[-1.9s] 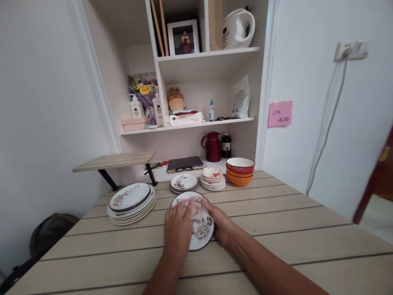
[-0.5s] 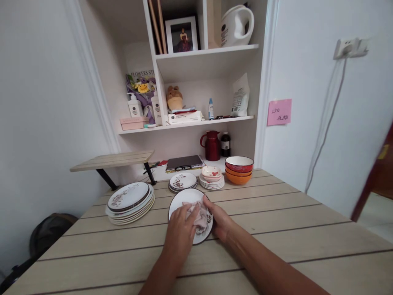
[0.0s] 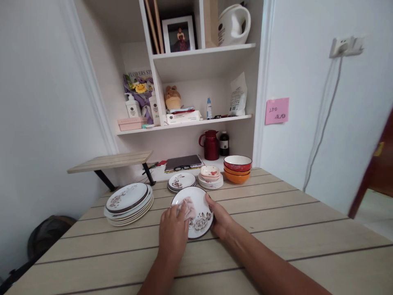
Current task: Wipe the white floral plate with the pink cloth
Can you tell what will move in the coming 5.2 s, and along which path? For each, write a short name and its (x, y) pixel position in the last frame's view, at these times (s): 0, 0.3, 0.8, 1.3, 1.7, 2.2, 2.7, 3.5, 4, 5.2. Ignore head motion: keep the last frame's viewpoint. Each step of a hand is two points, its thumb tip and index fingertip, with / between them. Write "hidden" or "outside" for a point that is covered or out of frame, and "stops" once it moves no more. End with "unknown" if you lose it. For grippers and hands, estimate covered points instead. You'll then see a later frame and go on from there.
white floral plate: (192, 213) (193, 211) (191, 215) (191, 214) (195, 208) (192, 216) (191, 216) (195, 223) (195, 219) (195, 223)
pink cloth: (187, 209) (201, 218) (177, 207) (199, 216) (200, 215) (196, 222) (196, 222) (192, 202) (188, 239) (204, 213)
left hand: (185, 219)/(187, 203) (193, 229)/(205, 213) (173, 216)/(178, 202) (199, 230)/(206, 212) (197, 224)/(195, 201) (171, 206)/(186, 202) (173, 208)/(188, 206) (179, 210)/(189, 204) stops
right hand: (203, 195)/(194, 201) (205, 193)/(194, 201) (202, 196)/(194, 203) (203, 194)/(191, 203) (208, 194)/(195, 200) (203, 198)/(193, 206) (207, 193)/(212, 183) (196, 212)/(191, 201) (199, 254)/(184, 238) (209, 224)/(202, 217)

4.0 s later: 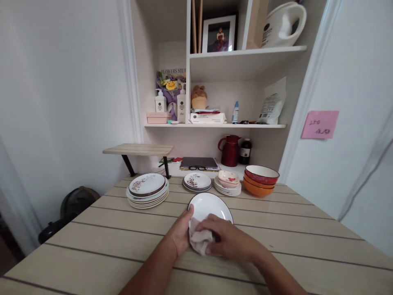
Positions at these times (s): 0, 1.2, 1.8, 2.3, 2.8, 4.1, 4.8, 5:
pink cloth: (200, 236) (219, 215) (213, 203) (200, 216) (236, 232) (197, 211) (202, 209) (216, 207)
right hand: (213, 253)/(199, 234) (224, 227)/(217, 219) (219, 215)/(212, 201) (202, 226)/(196, 209) (230, 228)/(233, 229) (201, 219)/(196, 200) (205, 217)/(202, 195) (220, 210)/(220, 194)

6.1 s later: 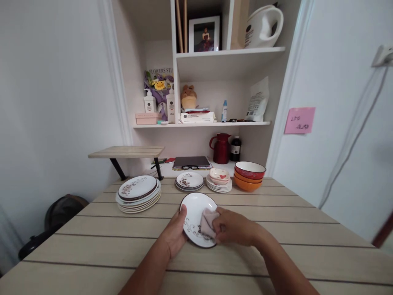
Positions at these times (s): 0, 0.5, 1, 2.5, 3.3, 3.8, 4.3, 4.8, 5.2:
pink cloth: (209, 222) (189, 197) (209, 211) (192, 220) (192, 219) (195, 222) (201, 219) (198, 222) (200, 213)
right hand: (219, 243)/(220, 239) (194, 217)/(188, 211) (216, 218)/(209, 208) (197, 216)/(189, 211) (199, 235)/(190, 225) (200, 221)/(197, 214) (206, 221)/(206, 212) (209, 237)/(202, 225) (208, 231)/(204, 213)

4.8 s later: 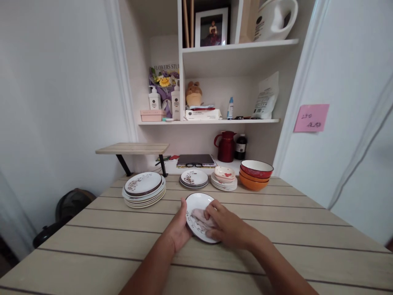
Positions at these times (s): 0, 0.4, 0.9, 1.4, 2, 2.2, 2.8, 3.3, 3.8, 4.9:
pink cloth: (203, 219) (204, 210) (208, 201) (203, 201) (194, 220) (206, 242) (212, 195) (202, 202) (193, 216) (196, 208)
left hand: (186, 199)/(205, 204) (187, 199)/(204, 201) (188, 199)/(204, 201) (188, 199)/(205, 200) (186, 200)/(206, 203) (188, 201)/(205, 204) (194, 204)/(203, 201) (190, 201)/(206, 204) (189, 199)/(206, 204) (199, 208)/(201, 201)
right hand: (213, 233)/(207, 221) (212, 227)/(208, 210) (214, 208)/(210, 200) (211, 206)/(206, 199) (206, 223)/(192, 218) (217, 245)/(202, 242) (218, 201)/(213, 192) (209, 209)/(206, 205) (203, 218)/(192, 206) (202, 213)/(203, 209)

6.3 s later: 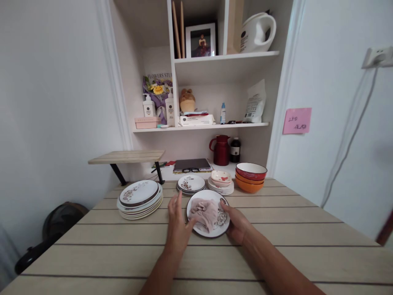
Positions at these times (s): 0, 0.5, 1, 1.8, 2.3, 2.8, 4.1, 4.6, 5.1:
white floral plate: (208, 213) (204, 224) (205, 225) (205, 220) (198, 228) (204, 210) (204, 214) (200, 217) (202, 213)
pink cloth: (204, 214) (202, 238) (197, 221) (203, 219) (204, 213) (210, 222) (191, 211) (210, 220) (197, 223)
left hand: (195, 217)/(182, 194) (200, 224)/(197, 207) (195, 222)/(194, 219) (204, 230)/(206, 227) (196, 219)/(202, 205) (203, 225)/(212, 214) (186, 215)/(194, 203) (210, 231)/(212, 211) (204, 229)/(196, 207)
right hand: (218, 203)/(211, 206) (211, 207)/(205, 210) (211, 207)/(207, 210) (213, 204)/(209, 208) (208, 204)/(200, 211) (217, 199)/(207, 202) (216, 200)/(205, 203) (214, 201)/(203, 205) (214, 200)/(206, 202)

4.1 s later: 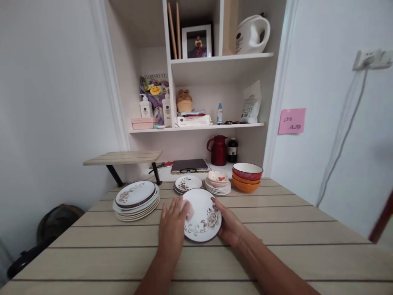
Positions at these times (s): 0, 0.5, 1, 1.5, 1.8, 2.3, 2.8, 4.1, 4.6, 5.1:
white floral plate: (200, 215) (197, 217) (198, 213) (206, 209) (207, 210) (197, 225) (208, 209) (210, 212) (219, 197) (219, 197)
pink cloth: (187, 211) (206, 220) (194, 224) (189, 214) (186, 215) (191, 214) (203, 219) (182, 214) (208, 232) (212, 227)
left hand: (182, 215)/(191, 204) (206, 232)/(208, 211) (200, 230)/(192, 208) (190, 220)/(185, 201) (184, 223)/(183, 208) (183, 219)/(189, 208) (197, 226)/(206, 213) (189, 212)/(187, 205) (210, 227)/(206, 213) (172, 203)/(181, 195)
right hand: (212, 200)/(202, 203) (210, 201)/(200, 206) (210, 200)/(202, 202) (218, 201)/(210, 203) (218, 201)/(211, 203) (206, 206)/(199, 212) (219, 197)/(210, 200) (216, 199)/(215, 197) (230, 194)/(230, 190) (226, 193)/(221, 189)

